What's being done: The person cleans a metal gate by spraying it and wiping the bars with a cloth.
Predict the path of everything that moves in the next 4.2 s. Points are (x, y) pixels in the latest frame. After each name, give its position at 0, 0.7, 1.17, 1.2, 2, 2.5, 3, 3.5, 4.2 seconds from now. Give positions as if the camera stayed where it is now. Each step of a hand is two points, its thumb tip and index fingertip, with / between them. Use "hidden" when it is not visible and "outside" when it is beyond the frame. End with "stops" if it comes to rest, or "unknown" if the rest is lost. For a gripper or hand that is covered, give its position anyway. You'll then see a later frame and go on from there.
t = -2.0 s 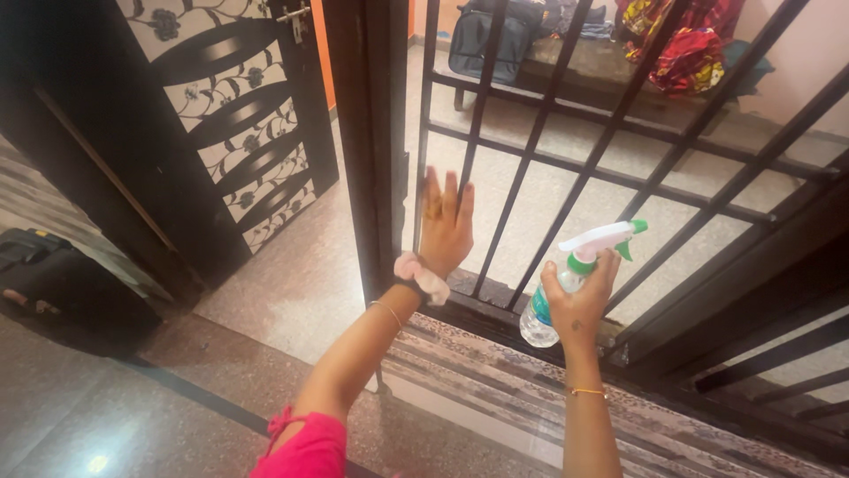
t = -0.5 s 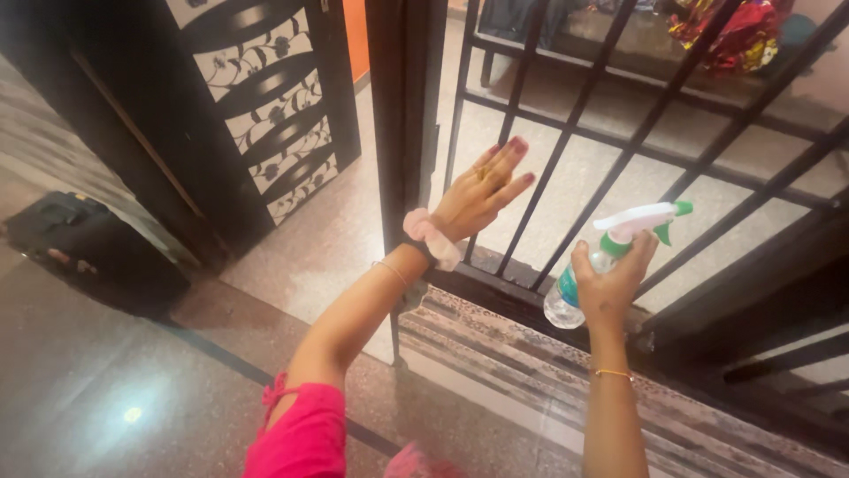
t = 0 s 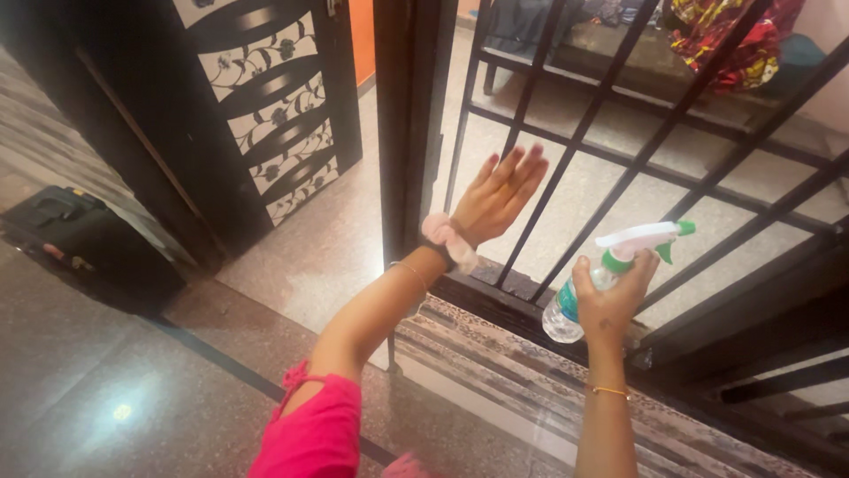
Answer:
left hand: (516, 189)/(543, 161) (508, 151)/(542, 125) (498, 214)/(528, 195) (497, 222)/(528, 202) (528, 186)/(551, 164) (499, 237)/(500, 242) (483, 273)/(494, 269) (497, 231)/(517, 223) (511, 244)/(551, 229)

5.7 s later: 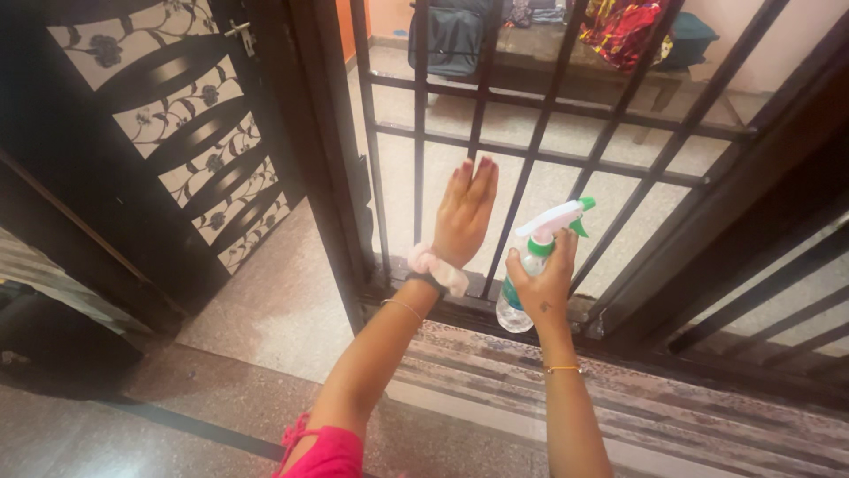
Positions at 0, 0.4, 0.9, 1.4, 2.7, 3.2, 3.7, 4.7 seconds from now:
clear spray bottle with white and green trigger: (533, 266) (532, 267) (532, 271) (534, 271) (537, 277) (534, 277) (538, 278) (575, 307)
left hand: (481, 196)/(494, 169) (464, 268)/(484, 243) (467, 278)/(494, 255) (471, 209)/(504, 185) (509, 183)/(540, 149) (505, 235)/(522, 205) (510, 259)/(518, 246) (509, 275)/(532, 265)
right hand: (514, 251)/(543, 234) (512, 252)/(541, 235) (513, 253)/(548, 231) (514, 257)/(541, 240) (518, 274)/(535, 235) (514, 272)/(530, 235) (520, 269)/(539, 232) (552, 307)/(562, 266)

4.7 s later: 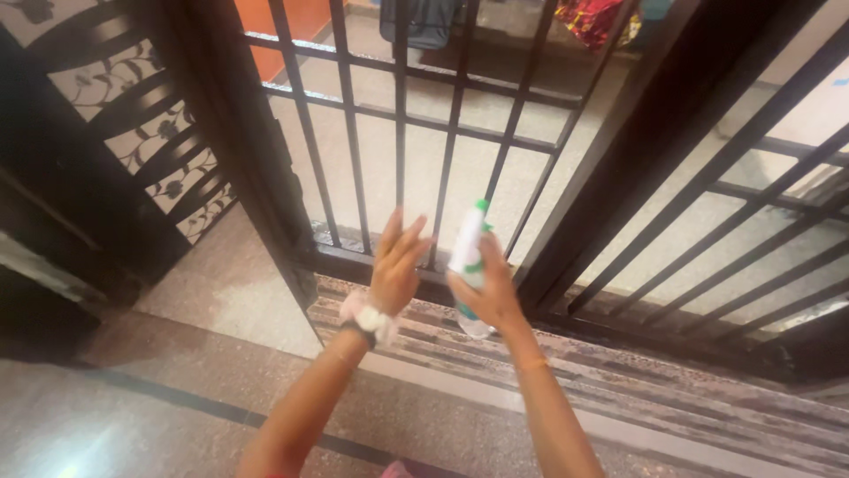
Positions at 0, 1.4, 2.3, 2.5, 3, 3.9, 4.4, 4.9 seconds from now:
clear spray bottle with white and green trigger: (471, 276) (569, 280) (579, 283) (579, 284) (580, 280) (585, 283) (582, 286) (577, 290)
small yellow cloth: hidden hidden hidden hidden (466, 286) (521, 225) (499, 281) (467, 329)
left hand: (416, 246)/(435, 236) (429, 297)/(456, 279) (482, 223)/(514, 206) (475, 259)/(499, 242) (471, 306)/(490, 280) (534, 232)/(556, 214) (511, 292)/(525, 278) (468, 351)/(489, 345)
right hand: (449, 275)/(462, 238) (555, 266)/(569, 260) (556, 277)/(569, 260) (556, 278)/(570, 261) (559, 277)/(572, 260) (564, 279)/(577, 261) (560, 280)/(575, 263) (557, 282)/(574, 265)

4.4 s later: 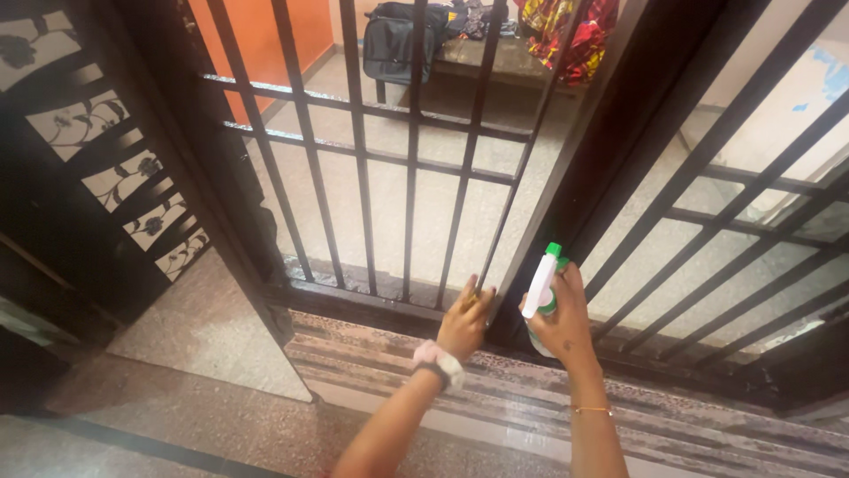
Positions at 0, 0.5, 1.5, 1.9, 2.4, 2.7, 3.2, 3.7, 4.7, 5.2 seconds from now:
clear spray bottle with white and green trigger: (544, 305) (539, 310) (540, 310) (538, 313) (538, 318) (541, 319) (512, 320) (471, 323) (479, 308) (470, 331)
small yellow cloth: (468, 301) (440, 352) (376, 312) hidden hidden hidden hidden (443, 354) (449, 345) (439, 349)
left hand: (481, 313)/(494, 299) (440, 375)/(461, 367) (414, 315)/(408, 316) (442, 330)/(447, 322) (360, 301)/(371, 280) (321, 298)/(318, 284) (426, 340)/(432, 312) (450, 367)/(457, 316) (467, 356)/(463, 302) (451, 365)/(472, 324)
right hand: (522, 300)/(536, 283) (520, 302)/(536, 284) (525, 301)/(537, 291) (523, 304)/(535, 293) (528, 309)/(539, 297) (532, 306)/(542, 295) (501, 305)/(511, 298) (466, 302)/(473, 300) (503, 295)/(483, 281) (509, 297)/(480, 302)

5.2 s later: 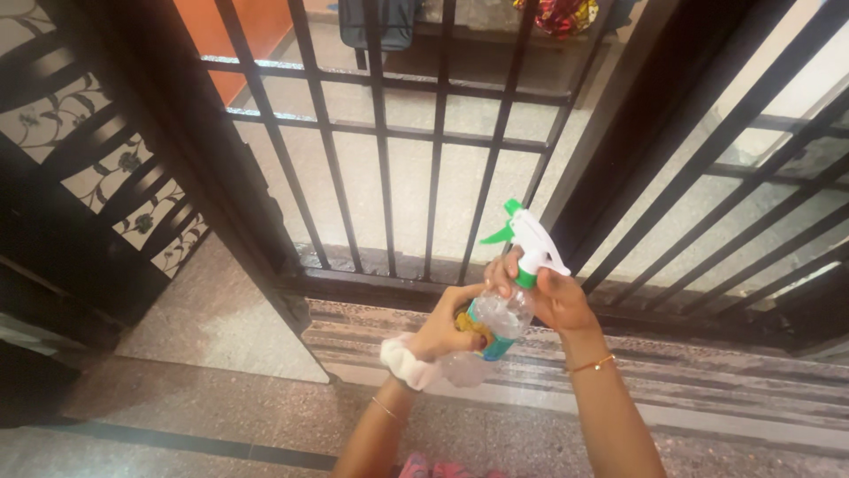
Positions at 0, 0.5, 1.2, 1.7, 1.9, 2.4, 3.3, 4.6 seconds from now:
clear spray bottle with white and green trigger: (504, 305) (512, 290) (536, 306) (612, 276) (610, 283) (613, 284) (621, 280) (621, 287)
small yellow cloth: (471, 327) (492, 331) (501, 331) hidden hidden hidden (562, 225) hidden
left hand: (486, 342)/(502, 298) (513, 337)/(503, 278) (516, 337)/(513, 290) (607, 189)/(640, 150) (597, 210)/(627, 174) (583, 230)/(620, 201) (579, 229)/(617, 207) (568, 260)/(584, 239)
right hand: (547, 268)/(514, 275) (539, 267)/(513, 272) (522, 300)/(541, 259) (590, 271)/(629, 237) (595, 272)/(615, 252) (595, 270)/(614, 251) (599, 267)/(613, 248) (604, 263)/(616, 250)

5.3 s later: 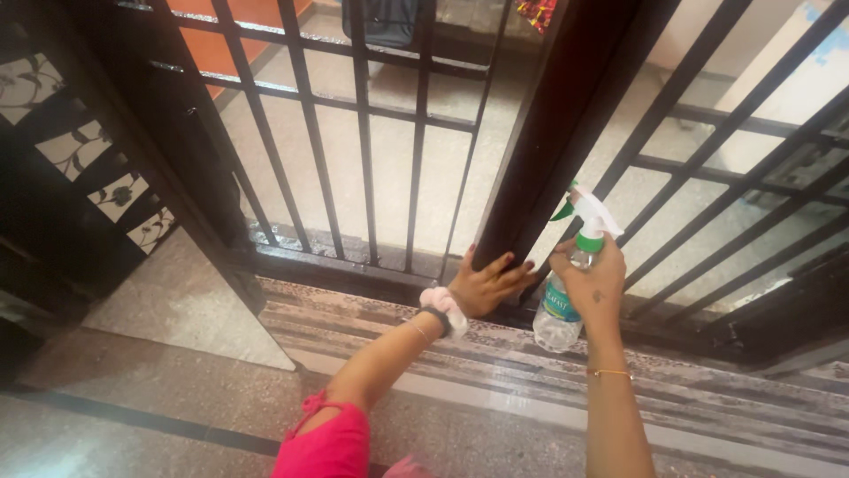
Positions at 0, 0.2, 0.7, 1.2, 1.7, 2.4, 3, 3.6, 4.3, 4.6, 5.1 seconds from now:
small yellow cloth: hidden hidden (453, 199) hidden hidden (438, 192) (463, 150) (452, 195) (442, 227) (409, 242) (346, 261)
left hand: (505, 283)/(535, 274) (491, 306)/(518, 296) (479, 193)/(474, 184) (483, 162)/(464, 131) (489, 132)/(484, 134) (465, 197)/(446, 171) (480, 148)/(460, 147) (464, 197)/(450, 191) (454, 229)/(440, 210) (415, 234)/(410, 213) (351, 269)/(344, 254)

